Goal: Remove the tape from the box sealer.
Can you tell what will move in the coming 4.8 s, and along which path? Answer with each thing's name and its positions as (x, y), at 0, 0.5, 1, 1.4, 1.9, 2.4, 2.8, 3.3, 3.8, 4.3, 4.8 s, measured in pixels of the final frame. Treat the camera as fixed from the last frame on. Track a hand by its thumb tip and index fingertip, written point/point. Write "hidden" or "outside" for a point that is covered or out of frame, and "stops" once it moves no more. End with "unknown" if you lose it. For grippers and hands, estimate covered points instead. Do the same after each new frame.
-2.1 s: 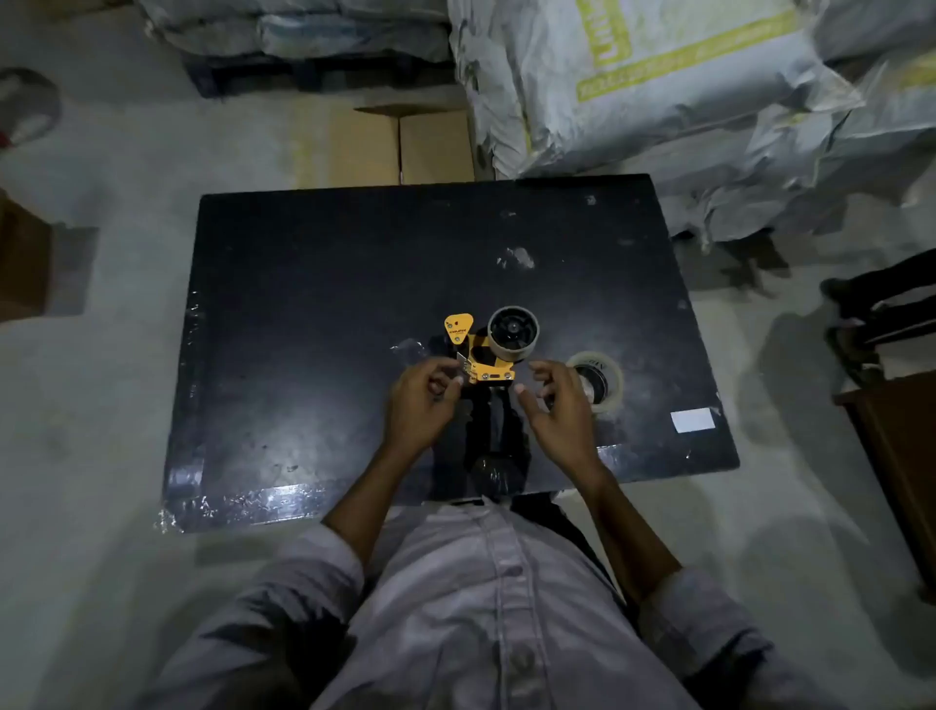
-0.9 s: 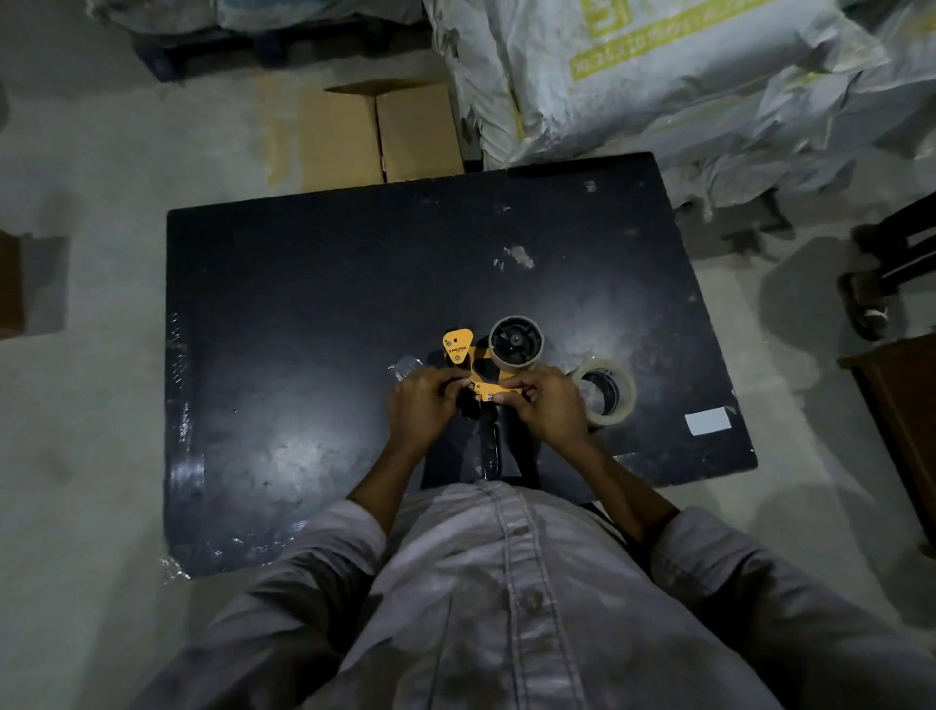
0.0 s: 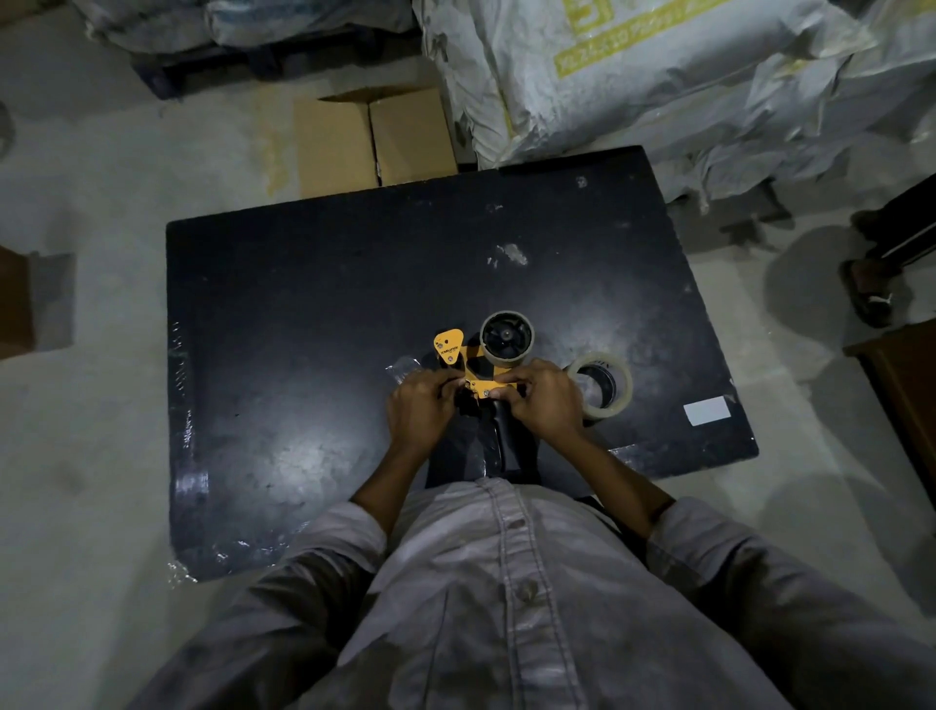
left hand: (457, 372)/(458, 366) (500, 314)/(482, 295) (493, 328)/(495, 320) (500, 333)/(487, 332) (504, 332)/(492, 332) (498, 333)/(480, 341) (497, 335)/(478, 344) (495, 327)/(495, 316) (503, 336)/(491, 341) (498, 339)/(486, 342) (502, 340)/(494, 336)
right hand: (495, 382)/(499, 371) (524, 319)/(544, 319) (511, 334)/(523, 331) (511, 340)/(523, 338) (509, 335)/(522, 337) (509, 337)/(522, 353) (508, 338)/(523, 353) (509, 328)/(520, 361) (508, 341)/(518, 347) (509, 343)/(524, 343) (509, 339)/(519, 355)

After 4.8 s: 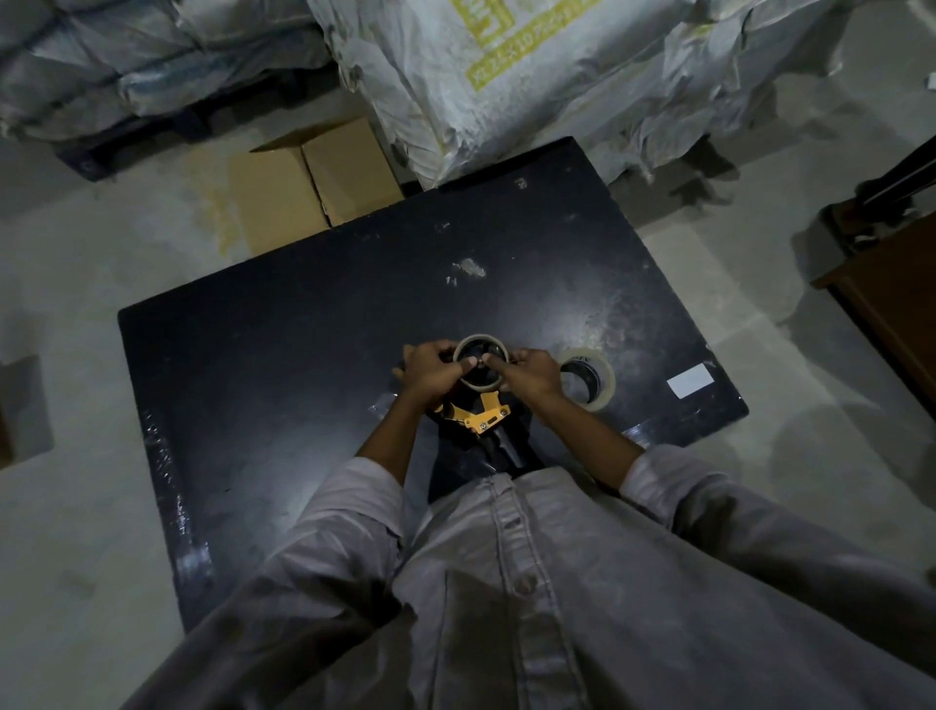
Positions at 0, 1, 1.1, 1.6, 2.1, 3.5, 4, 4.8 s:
left hand: (475, 355)/(467, 351) (475, 355)/(461, 363) (476, 355)/(461, 360) (481, 362)/(459, 365) (480, 361)/(460, 368) (494, 377)/(475, 375) (484, 363)/(472, 360) (473, 336)/(475, 351)
right hand: (482, 352)/(496, 366) (484, 353)/(500, 358) (484, 353)/(502, 354) (484, 358)/(498, 352) (479, 357)/(497, 352) (497, 388)/(504, 335) (498, 367)/(506, 354) (507, 348)/(508, 335)

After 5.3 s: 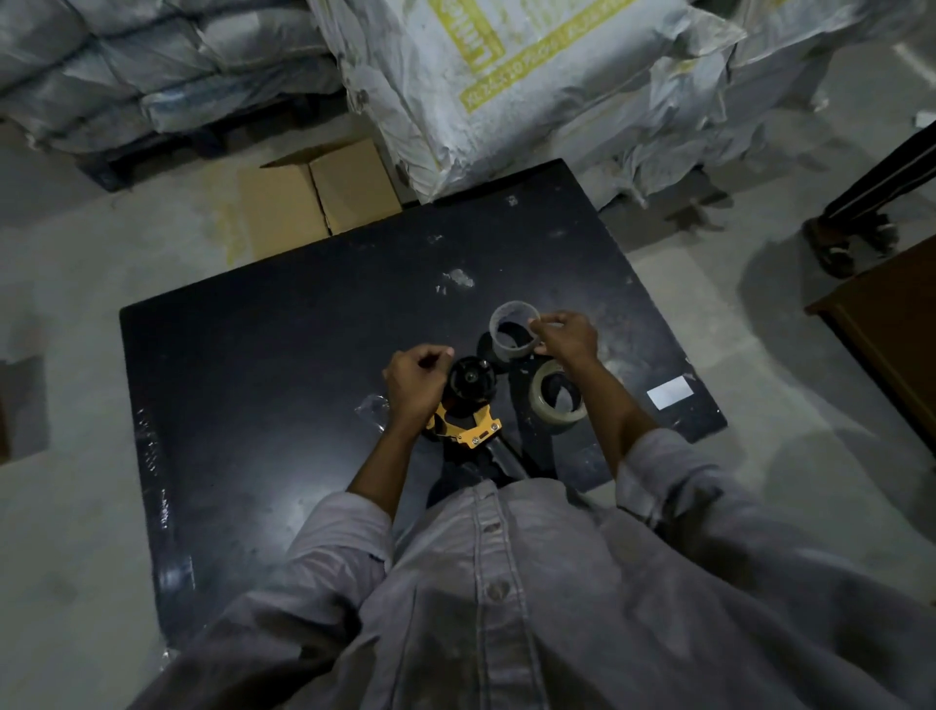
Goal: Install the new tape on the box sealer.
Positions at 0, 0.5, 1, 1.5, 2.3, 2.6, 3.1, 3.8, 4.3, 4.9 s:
full clear tape roll: (557, 394) (561, 397) (539, 339) (482, 365) (503, 362) (500, 371) (493, 371) (475, 339) (470, 359) (471, 372)
left hand: (450, 345)/(451, 351) (461, 358)/(463, 361) (496, 317)/(506, 332) (475, 381)/(465, 368) (501, 365)/(489, 336) (500, 350)/(485, 329) (462, 348)/(453, 344) (425, 324)/(424, 310) (441, 327)/(452, 322) (464, 329)/(460, 337)
right hand: (527, 323)/(536, 324) (556, 445)/(540, 358) (517, 372)/(561, 290) (511, 331)/(514, 305) (538, 314)/(536, 318) (536, 323)/(535, 325) (511, 355)/(511, 317) (484, 312)/(506, 311) (492, 357)/(497, 377) (479, 383)/(488, 408)

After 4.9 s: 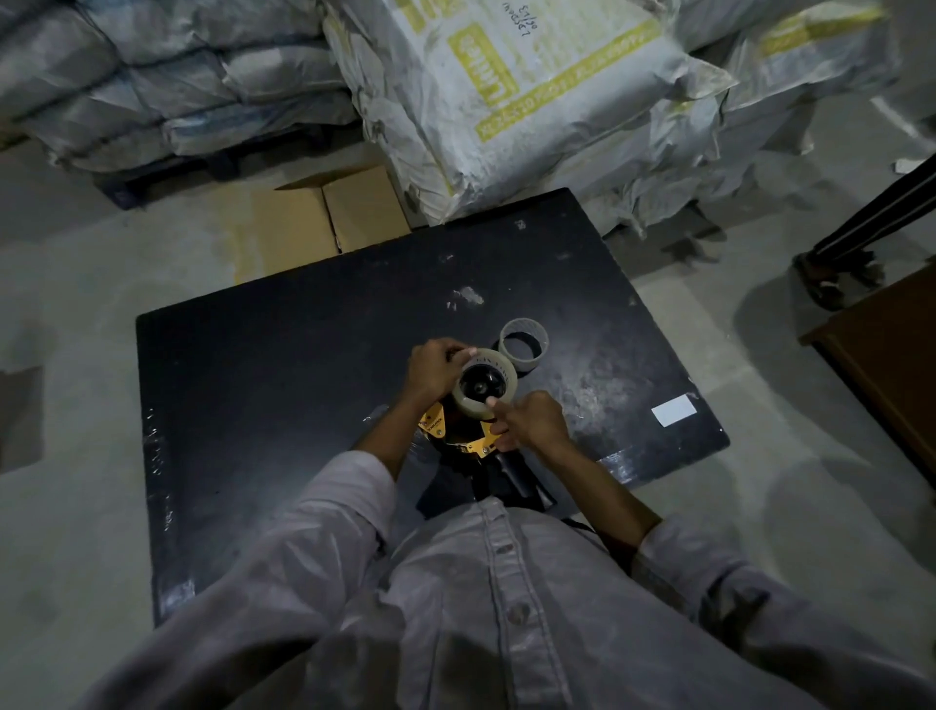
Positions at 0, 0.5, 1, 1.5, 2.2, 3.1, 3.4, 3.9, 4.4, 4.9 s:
left hand: (475, 343)/(470, 352) (467, 348)/(459, 363) (464, 351)/(455, 369) (459, 362)/(449, 379) (444, 368)/(451, 377) (467, 394)/(449, 372) (467, 395)/(447, 374) (470, 392)/(449, 379) (477, 403)/(457, 375) (468, 403)/(450, 386)
right hand: (489, 395)/(497, 421) (485, 405)/(499, 431) (500, 388)/(497, 413) (497, 390)/(491, 418) (501, 365)/(508, 376) (500, 379)/(510, 375) (500, 387)/(509, 378) (499, 386)/(504, 378) (478, 393)/(499, 354) (487, 417)/(488, 350)

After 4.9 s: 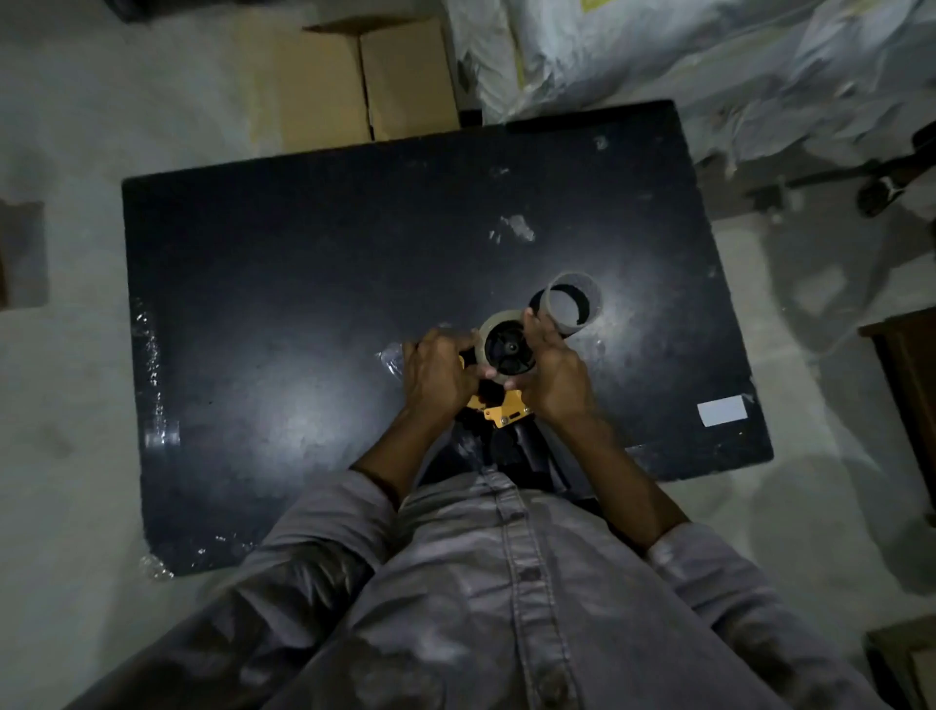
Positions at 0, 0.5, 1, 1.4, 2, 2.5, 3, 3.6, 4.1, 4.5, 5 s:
yellow and black tape dispenser: (500, 405) (500, 410) (499, 407) (495, 405) (497, 399) (497, 398) (495, 398) (494, 401) (488, 402) (485, 400) (481, 406)
full clear tape roll: (509, 345) (508, 349) (507, 348) (509, 345) (510, 341) (510, 343) (508, 340) (498, 344) (495, 345) (492, 345) (487, 351)
left hand: (495, 361)/(477, 335) (489, 362)/(472, 341) (475, 341)/(470, 358) (472, 348)/(462, 333) (488, 363)/(486, 336) (470, 339)/(470, 345) (465, 357)/(462, 355) (468, 380)/(463, 380) (471, 384)/(468, 378) (468, 382)/(461, 379) (458, 391)/(452, 395)
right hand: (512, 379)/(529, 303) (511, 382)/(528, 307) (519, 385)/(523, 306) (523, 375)/(511, 299) (519, 369)/(508, 304) (524, 369)/(505, 307) (496, 408)/(542, 366) (494, 411)/(525, 393) (497, 421)/(491, 391) (498, 419)/(473, 420) (487, 412)/(513, 385)

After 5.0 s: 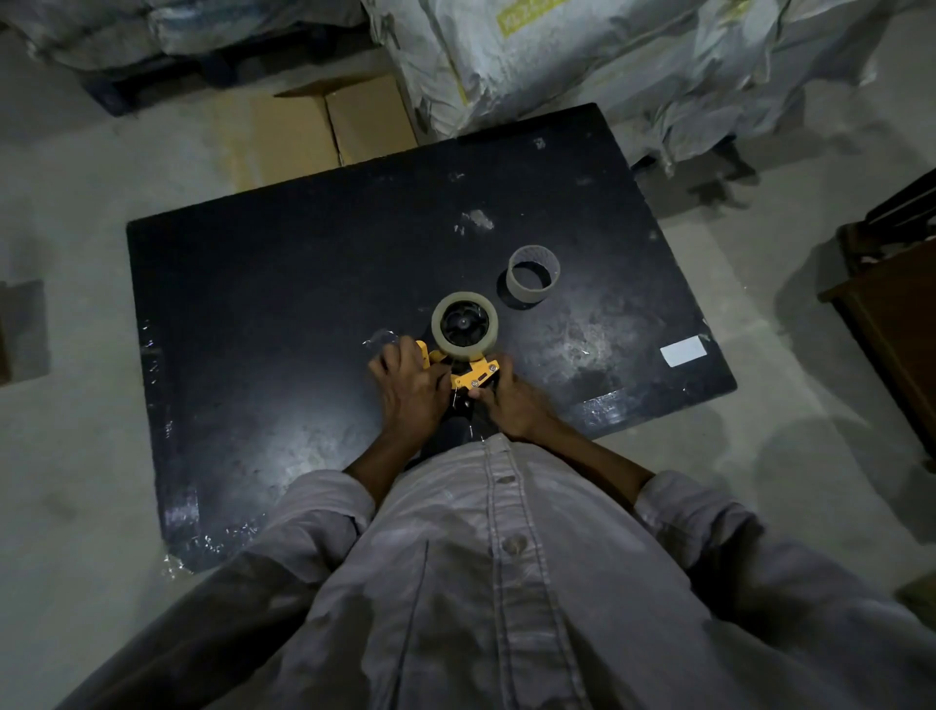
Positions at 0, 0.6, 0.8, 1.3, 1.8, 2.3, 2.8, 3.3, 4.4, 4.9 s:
left hand: (442, 365)/(438, 370) (432, 389)/(423, 393) (415, 396)/(412, 395) (420, 404)/(420, 396) (417, 402)/(417, 393) (423, 409)/(423, 399) (423, 413)/(426, 403) (424, 417)/(426, 406) (432, 414)/(449, 413) (427, 413)/(430, 408)
right hand: (471, 379)/(493, 355) (477, 384)/(492, 362) (476, 384)/(491, 361) (473, 386)/(478, 347) (455, 390)/(475, 347) (461, 387)/(480, 345) (462, 393)/(490, 349) (464, 398)/(499, 350) (465, 394)/(499, 356) (470, 373)/(481, 393)

